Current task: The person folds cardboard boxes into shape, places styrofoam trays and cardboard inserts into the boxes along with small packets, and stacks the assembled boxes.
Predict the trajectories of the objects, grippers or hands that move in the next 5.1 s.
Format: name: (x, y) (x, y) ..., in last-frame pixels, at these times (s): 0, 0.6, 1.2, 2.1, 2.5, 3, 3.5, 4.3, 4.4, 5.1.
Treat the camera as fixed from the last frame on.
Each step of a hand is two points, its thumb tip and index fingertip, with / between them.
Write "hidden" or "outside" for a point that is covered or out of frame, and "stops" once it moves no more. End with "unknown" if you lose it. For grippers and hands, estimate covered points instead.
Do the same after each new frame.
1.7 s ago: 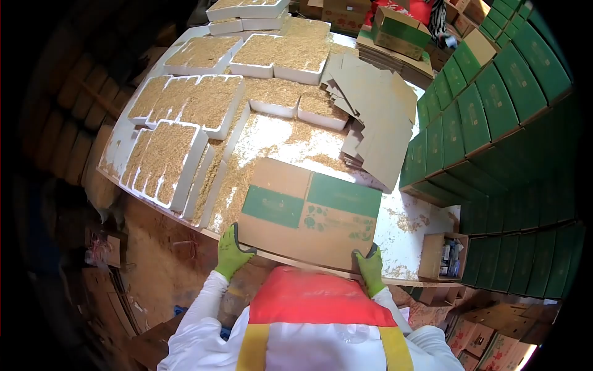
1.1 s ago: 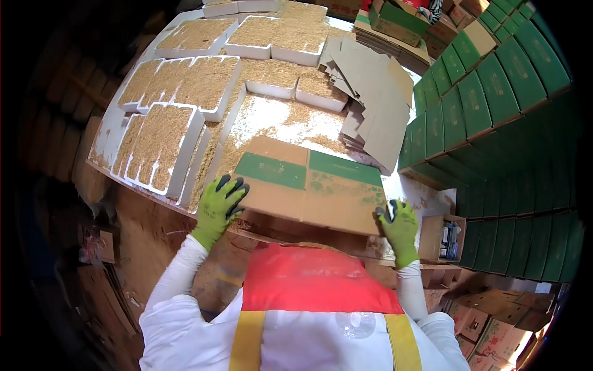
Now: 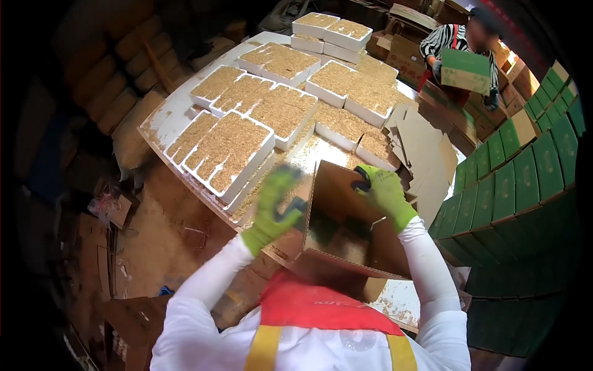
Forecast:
green and brown cardboard box: (350, 227) (354, 224) (352, 241) (330, 234) (341, 238) (346, 244) (341, 235) stops
white styrofoam tray filled with husks: (229, 153) (229, 153) (229, 153) (225, 154) (226, 162) (356, 229) (338, 234) (337, 240) stops
flat cardboard insert: (428, 172) (428, 172) (428, 172) (428, 172) (428, 172) (428, 172) (428, 172) (433, 198) (432, 188) (412, 193)
small packet: hidden hidden hidden hidden hidden hidden hidden hidden (456, 317) (398, 243)
left hand: (329, 242)/(346, 219) (342, 214)/(349, 204) (343, 229)/(316, 197) (311, 214)/(295, 199) (311, 212)/(299, 194) (300, 209)/(298, 198) (307, 206)/(306, 197) (421, 214)/(424, 174) (415, 206)/(413, 173) (378, 209)/(396, 205)
right hand: (355, 185)/(360, 174) (370, 250)/(370, 227) (409, 229)/(404, 240) (257, 137)/(266, 124) (250, 157)/(260, 144) (390, 246)/(402, 230) (365, 246)/(373, 243) (438, 300)/(448, 291) (452, 318)/(458, 317) (394, 257)/(407, 241)

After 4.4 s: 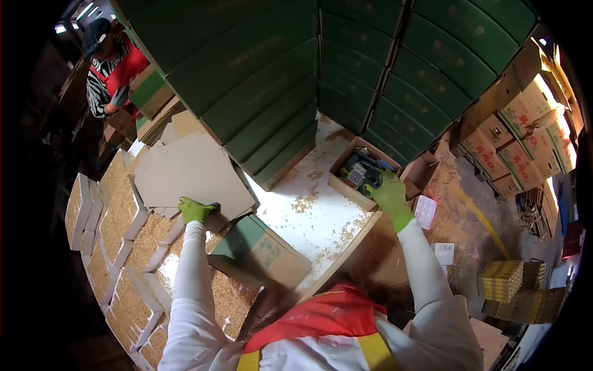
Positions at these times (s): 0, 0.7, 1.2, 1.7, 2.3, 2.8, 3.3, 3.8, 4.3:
green and brown cardboard box: (239, 295) (239, 295) (239, 295) (216, 301) hidden hidden hidden hidden hidden
flat cardboard insert: (204, 178) (163, 273) (205, 325) (201, 314) hidden hidden hidden hidden hidden
small packet: (371, 176) (212, 294) hidden hidden hidden hidden hidden hidden hidden
tall stack of green boxes: (246, 79) (246, 79) (246, 79) (246, 79) (246, 79) (246, 79) (229, 26) (235, 15) (241, 12)
left hand: (216, 207)/(184, 200) (176, 310)/(168, 301) (201, 352)/(186, 344) (204, 326)/(194, 315) unknown
right hand: (368, 183)/(372, 171) (225, 301)/(210, 286) (232, 269)/(221, 250) (208, 305)/(198, 274) unknown

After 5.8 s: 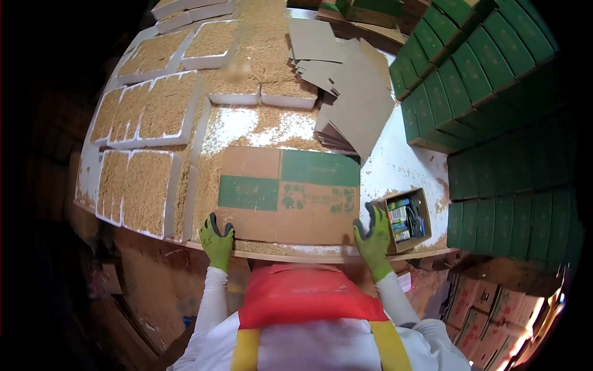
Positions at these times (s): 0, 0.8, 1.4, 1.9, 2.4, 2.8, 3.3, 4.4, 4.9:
green and brown cardboard box: (289, 196) (247, 224) (261, 223) (242, 198) (250, 186) (243, 194) (236, 205) (222, 210) (253, 212)
left hand: (229, 228)/(213, 214) (180, 182)/(176, 148) (264, 290)/(275, 262) (233, 196)/(235, 170) (236, 184)/(240, 161) (214, 172)/(189, 165) (188, 209)/(186, 187) (209, 203)/(198, 192) (212, 204)/(200, 191)
right hand: (353, 225)/(372, 206) (293, 203)/(305, 173) (256, 147)/(258, 133) (308, 218)/(316, 154) (281, 195)/(273, 170) (267, 160)/(294, 122) (309, 236)/(312, 206) (245, 194)/(257, 181) (279, 186)/(284, 180)

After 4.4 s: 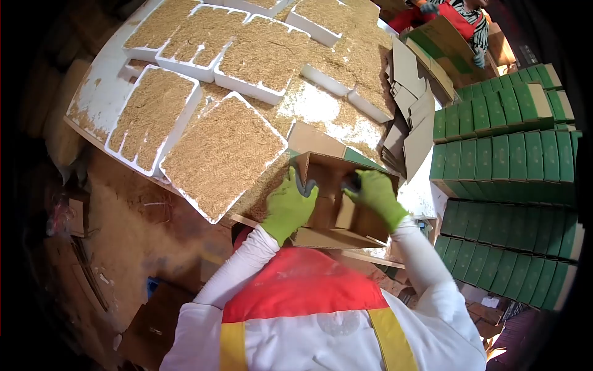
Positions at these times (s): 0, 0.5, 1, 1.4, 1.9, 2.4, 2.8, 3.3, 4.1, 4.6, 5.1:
green and brown cardboard box: (343, 202) (343, 207) (344, 209) (344, 213) (336, 217) (341, 219) (346, 202) (346, 214) (342, 199) (339, 204) (339, 204)
white styrofoam tray filled with husks: (223, 156) (223, 156) (223, 156) (223, 156) (215, 160) (227, 164) (387, 192) (378, 219) (372, 210) (359, 213) (359, 213)
left hand: (316, 187)/(289, 167) (315, 188)/(294, 167) (318, 189)/(299, 171) (323, 193)/(305, 170) (326, 193)/(306, 172) (324, 186)/(310, 172) (318, 197)/(317, 178) (319, 182)/(313, 169) (344, 188)/(333, 186) (415, 172)/(415, 158) (402, 148)/(394, 142)
right hand: (344, 187)/(357, 179) (343, 182)/(346, 178) (345, 216)/(350, 198) (345, 217)/(350, 204) (247, 139)/(258, 138) (266, 149)/(273, 137) (425, 217)/(421, 203) (408, 237)/(407, 223) (354, 227)/(352, 220) (368, 226)/(370, 213) (424, 245)/(430, 242)

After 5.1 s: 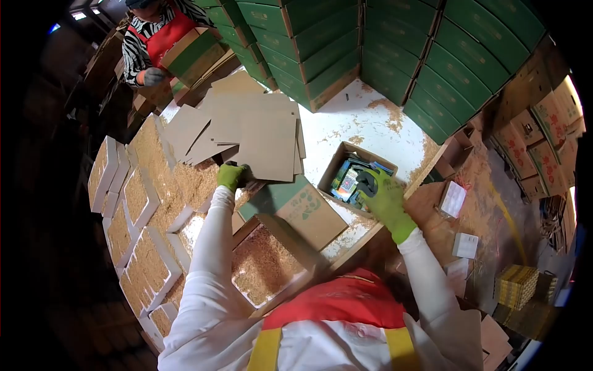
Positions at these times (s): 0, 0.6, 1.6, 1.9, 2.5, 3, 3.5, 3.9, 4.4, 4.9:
green and brown cardboard box: (269, 264) (269, 264) (251, 271) (246, 275) (243, 275) (249, 271) (253, 266) (252, 273) (247, 271) (243, 261)
flat cardboard insert: (267, 147) (190, 229) (248, 276) (248, 276) (248, 276) (242, 266) (255, 260) (251, 271) (248, 264) (239, 264)
small packet: (363, 181) (333, 182) hidden hidden hidden hidden hidden hidden hidden hidden
left hand: (246, 164)/(241, 169) (171, 273)/(164, 267) (234, 302)/(223, 293) (217, 298)/(209, 283) (209, 301)/(212, 288) (218, 295)/(212, 283) (235, 284)/(223, 271) (233, 293)/(237, 285) (231, 291)/(242, 284) (231, 287)/(246, 276)
right hand: (357, 190)/(363, 174) (344, 194)/(342, 184) (282, 257)/(272, 245) (288, 239)/(286, 216) (262, 253)/(247, 240) (241, 297)/(228, 292) (271, 261)/(278, 224) (262, 273)/(268, 237) (261, 254)/(265, 226) (260, 160)/(267, 143)

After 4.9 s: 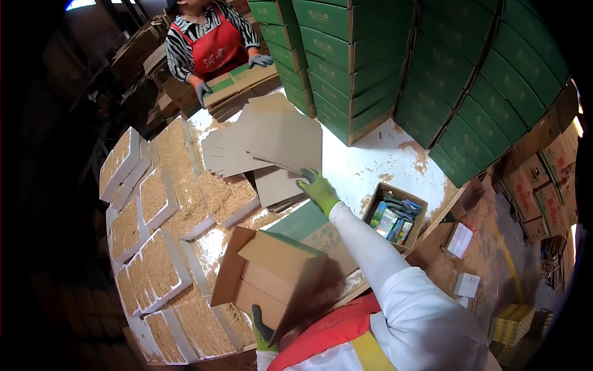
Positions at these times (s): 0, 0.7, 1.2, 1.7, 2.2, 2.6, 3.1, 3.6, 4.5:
green and brown cardboard box: (267, 281) (328, 175) (363, 174) stops
green and brown cardboard box: (310, 237) (310, 237) (310, 237) (310, 237) (310, 237) (310, 237) (279, 296) (274, 352) (234, 332)
flat cardboard insert: (264, 283) (325, 181) (369, 177) (374, 170) stops
small open carton of packets: (395, 217) (384, 233) (388, 238) stops
left hand: (251, 305)/(267, 296) (305, 192)/(304, 191) (343, 181)/(334, 187) (266, 268)/(244, 263) (276, 338)/(245, 314) (261, 321)/(237, 312) (252, 321)/(237, 307) (194, 335)/(192, 325) (211, 356)/(197, 336)
right hand: (298, 184)/(305, 170) (408, 217)/(400, 205) (389, 217)/(384, 208) (321, 267)/(321, 245) (304, 278)/(311, 256) (314, 262)/(331, 243) (320, 266)/(330, 256) (281, 291)/(294, 270) (221, 275)/(221, 268)

